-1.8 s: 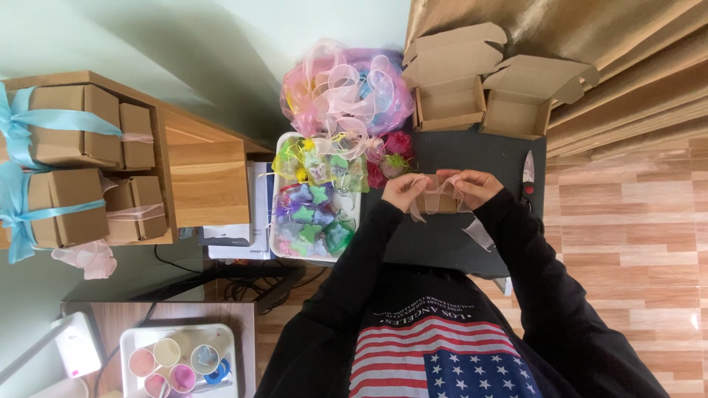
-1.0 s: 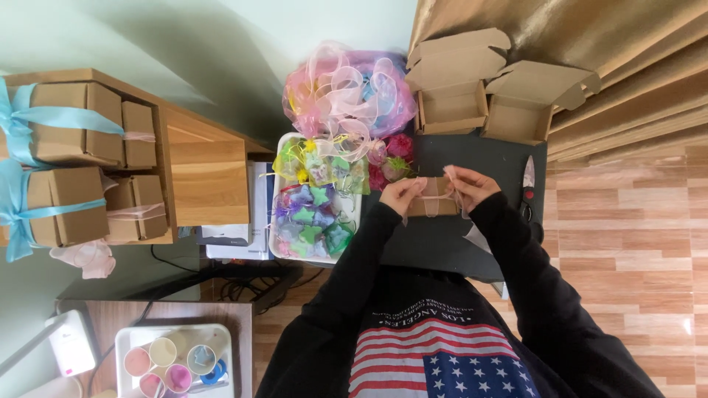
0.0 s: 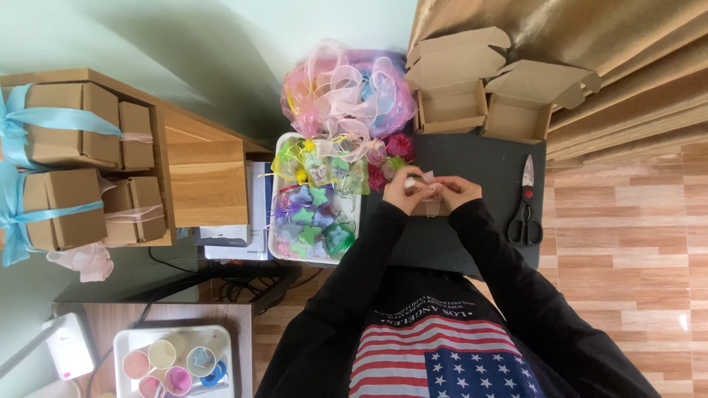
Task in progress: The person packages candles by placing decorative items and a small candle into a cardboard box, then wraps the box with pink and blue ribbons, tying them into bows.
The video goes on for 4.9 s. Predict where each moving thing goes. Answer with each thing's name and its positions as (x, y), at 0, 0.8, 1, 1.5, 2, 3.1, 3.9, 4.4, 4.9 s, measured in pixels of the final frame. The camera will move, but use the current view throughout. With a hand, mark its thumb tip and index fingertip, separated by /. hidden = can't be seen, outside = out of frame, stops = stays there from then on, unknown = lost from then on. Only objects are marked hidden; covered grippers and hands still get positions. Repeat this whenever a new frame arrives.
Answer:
left hand: (429, 188)/(425, 178) (428, 192)/(423, 181) (431, 193)/(426, 190) (432, 199)/(431, 190) (433, 192)/(430, 186) (420, 179)/(410, 170) (414, 168)/(407, 163) (422, 170)/(411, 163) (425, 176)/(421, 172)
right hand: (435, 184)/(435, 180) (435, 189)/(432, 186) (436, 188)/(440, 186) (437, 189)/(443, 189) (433, 193)/(440, 192) (435, 210)/(438, 209) (438, 219)/(441, 216) stops

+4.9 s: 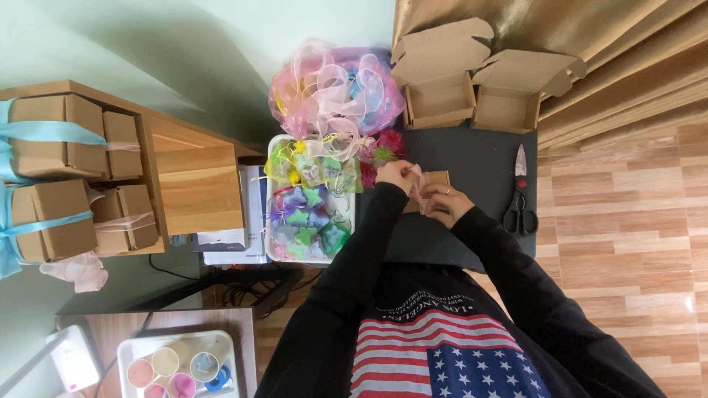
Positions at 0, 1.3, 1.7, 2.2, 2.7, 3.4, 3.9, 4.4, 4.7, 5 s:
left hand: (417, 171)/(413, 168) (425, 173)/(417, 174) (422, 172)/(415, 172) (422, 196)/(400, 184) (422, 209)/(425, 201) (415, 199)/(417, 199) (426, 211)/(415, 206) (419, 209)/(412, 204) (415, 208)/(408, 206) (413, 213)/(406, 210)
right hand: (429, 216)/(432, 211) (427, 215)/(432, 211) (430, 216)/(432, 212) (419, 235)/(415, 219) (429, 207)/(434, 202) (425, 204)/(427, 195) (432, 196)/(435, 194) (428, 196)/(420, 186) (419, 200)/(416, 193) (421, 200)/(416, 195)

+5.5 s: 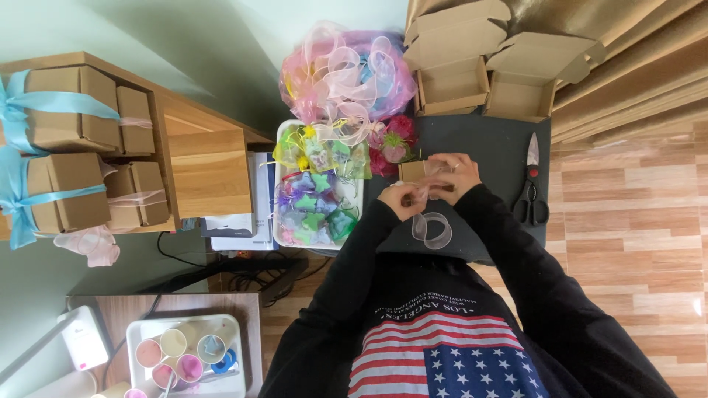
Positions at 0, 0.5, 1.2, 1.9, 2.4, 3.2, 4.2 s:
sheer pink ribbon: (427, 186) (438, 177) (437, 175) (439, 178) (435, 177) (431, 181) (428, 183)
left hand: (422, 208)/(415, 200) (445, 180)/(444, 170) (442, 181)/(441, 167) (442, 176)/(441, 171) (429, 167)/(428, 165) (422, 186)/(415, 179) (420, 168)/(412, 169)
right hand: (432, 192)/(426, 180) (449, 172)/(459, 170) (444, 172)/(452, 168) (448, 171)/(454, 168) (449, 172)/(453, 164) (461, 182)/(465, 178) (439, 196)/(444, 193)

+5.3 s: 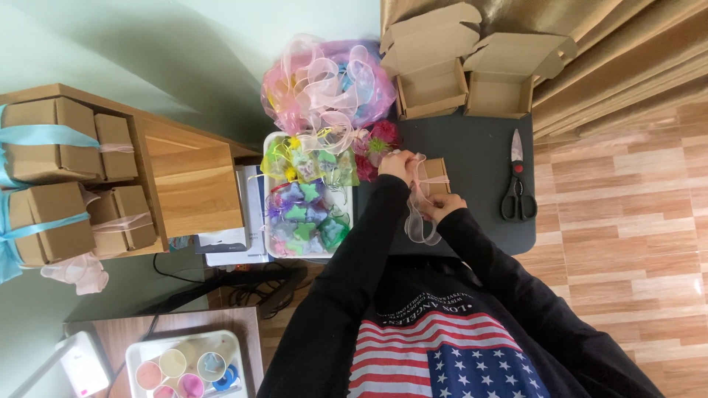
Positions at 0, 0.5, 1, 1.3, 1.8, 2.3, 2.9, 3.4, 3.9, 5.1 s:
small closed cardboard gift box: (426, 180) (420, 183) (429, 181) (442, 172) (334, 197) (134, 358) outside outside outside outside
sheer pink ribbon: (418, 185) (417, 185) (429, 180) (446, 168) (358, 177) (193, 310) (27, 327) outside outside outside
left hand: (416, 160)/(413, 157) (406, 179)/(395, 161) (397, 209)/(380, 176) (363, 204)/(357, 186) (351, 264)/(292, 202) (184, 357)/(58, 340) (24, 378)/outside (8, 311)/outside (9, 278)/outside outside
right hand: (422, 206)/(424, 210) (444, 196)/(450, 164) (444, 199)/(451, 149) (465, 189)/(463, 133) (365, 219)/(363, 157) (206, 338)/(143, 282) (84, 339)/outside (42, 314)/outside (85, 307)/(48, 288) (69, 316)/(17, 242)

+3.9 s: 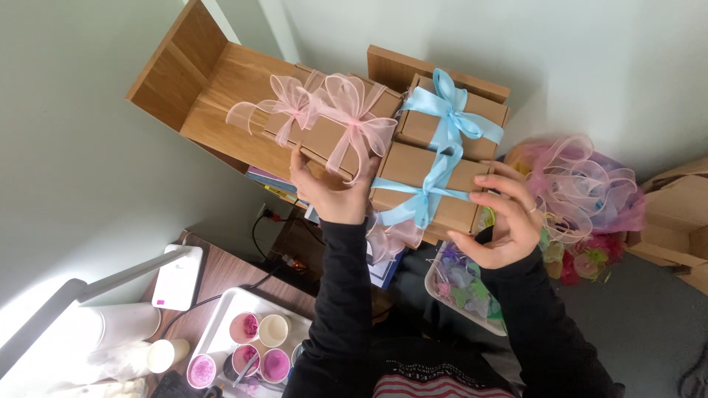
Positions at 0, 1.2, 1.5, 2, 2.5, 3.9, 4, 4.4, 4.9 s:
small closed cardboard gift box: (345, 130) (324, 142) (262, 155) (312, 169) (354, 108) (372, 106) stops
sheer pink ribbon: (354, 124) (316, 143) (249, 156) (306, 175) (358, 103) (374, 110) stops
left hand: (377, 161)/(302, 143) (339, 178)/(272, 155) (283, 188)/(216, 182) (333, 200)/(261, 192) (375, 139)/(302, 109) (359, 216)/(311, 160) (394, 232)/(346, 174) (598, 281)/(589, 232) outside
right hand: (451, 227)/(473, 198) (433, 225)/(495, 151) (432, 227)/(492, 153) (434, 230)/(496, 155) (438, 226)/(498, 155) (451, 239)/(524, 168) (462, 240)/(534, 172) (632, 254)/(663, 204) (707, 263)/outside

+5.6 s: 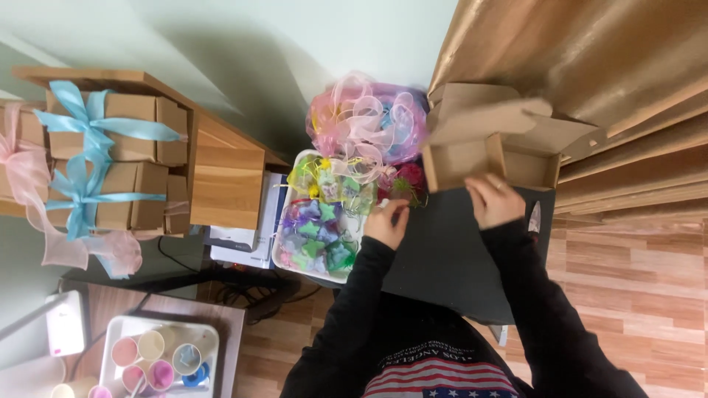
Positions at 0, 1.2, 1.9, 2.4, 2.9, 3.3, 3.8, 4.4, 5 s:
open cardboard box with lid: (465, 157) (435, 226) stops
yellow organza pouch with candle: (329, 184) (329, 184) (320, 179) (314, 203) (380, 225) (430, 216) (438, 237) stops
pale blue-green candle pouch: hidden hidden hidden hidden (398, 241) (462, 239) hidden hidden hidden
left hand: (406, 210)/(405, 203) (327, 203)/(315, 188) (327, 200)/(310, 175) (309, 217)/(291, 204) (372, 249)/(362, 214) (439, 238)/(433, 191) (440, 258)/(441, 221) (426, 243)/(432, 223) (438, 252)/(430, 227)
right hand: (469, 185)/(469, 181) (333, 218)/(335, 196) (318, 195)/(331, 186) (330, 215)/(340, 212) (402, 241)/(413, 214) (454, 240)/(472, 229) (438, 241)/(445, 234) (452, 247)/(451, 233) (448, 240)/(453, 232)

